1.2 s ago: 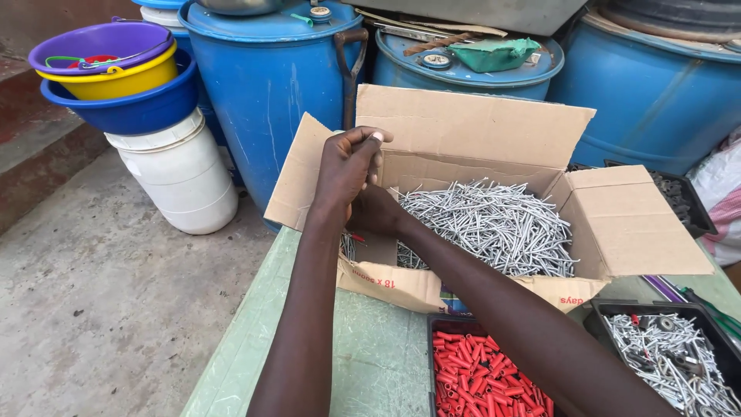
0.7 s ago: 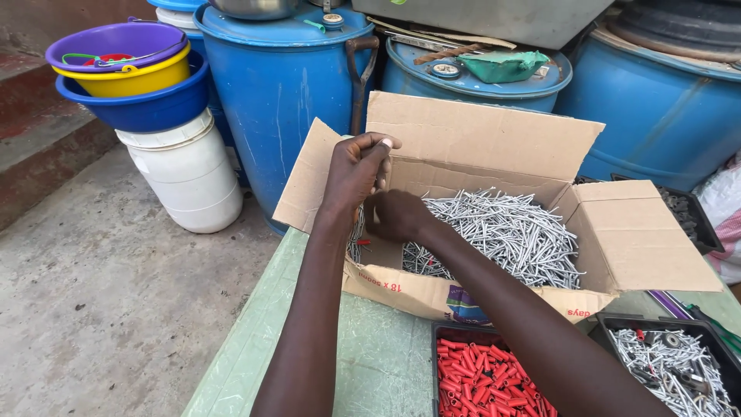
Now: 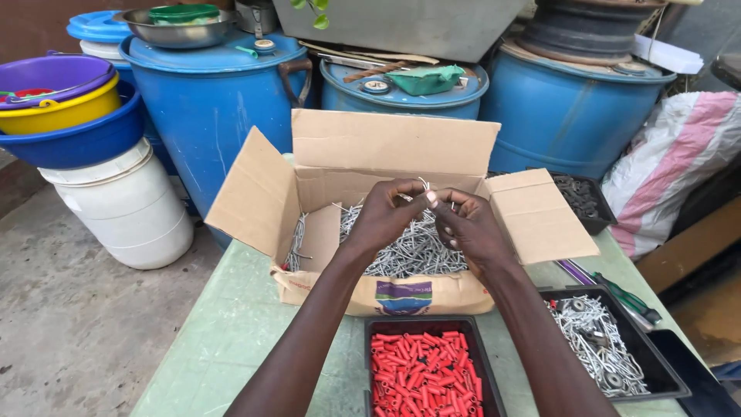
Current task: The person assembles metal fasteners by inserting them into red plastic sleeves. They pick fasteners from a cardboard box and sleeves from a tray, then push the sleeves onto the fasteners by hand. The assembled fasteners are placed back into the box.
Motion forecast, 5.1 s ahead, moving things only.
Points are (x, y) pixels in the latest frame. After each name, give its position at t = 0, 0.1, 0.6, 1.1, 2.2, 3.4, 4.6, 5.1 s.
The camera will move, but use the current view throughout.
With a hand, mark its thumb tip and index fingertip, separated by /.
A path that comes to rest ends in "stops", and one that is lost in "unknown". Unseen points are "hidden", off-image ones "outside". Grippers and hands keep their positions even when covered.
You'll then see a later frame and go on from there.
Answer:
red plastic sleeve: hidden hidden (464, 214) (474, 210) (431, 206) (458, 211) (441, 204) (473, 190)
silver metal fastener: (424, 186) (428, 188) (431, 204) (430, 211) (426, 210) (455, 214) (442, 203) (467, 193)
left hand: (430, 199)/(432, 189) (433, 197)/(434, 192) (428, 211)/(439, 217) (427, 211)/(437, 222) (429, 212)/(437, 211) (426, 204)/(438, 218) (433, 213)/(438, 218) (423, 210)/(427, 208)
right hand: (428, 202)/(421, 205) (430, 206)/(426, 207) (438, 207)/(433, 204) (455, 201)/(457, 191) (448, 206)/(441, 188) (455, 217)/(448, 197) (439, 207)/(437, 203) (468, 193)/(463, 187)

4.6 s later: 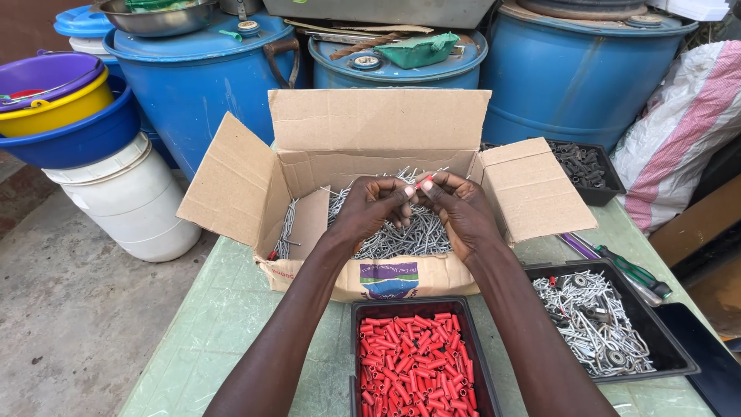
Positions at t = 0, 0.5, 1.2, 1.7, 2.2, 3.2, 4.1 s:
red plastic sleeve: (423, 182) (455, 165) (415, 185) hidden hidden hidden (426, 230)
silver metal fastener: (424, 181) (450, 168) (424, 179) hidden hidden hidden hidden
left hand: (414, 192)/(419, 197) (404, 189)/(409, 187) (412, 194)/(418, 189) (342, 294)/(362, 276) (335, 316)/(359, 312) (350, 319)/(363, 308) (385, 224)/(387, 222)
right hand: (420, 186)/(419, 182) (450, 169)/(446, 163) (419, 183)/(420, 188) (401, 202)/(401, 196) (365, 241)/(354, 250) (365, 248)/(372, 246) (383, 243)/(394, 237)

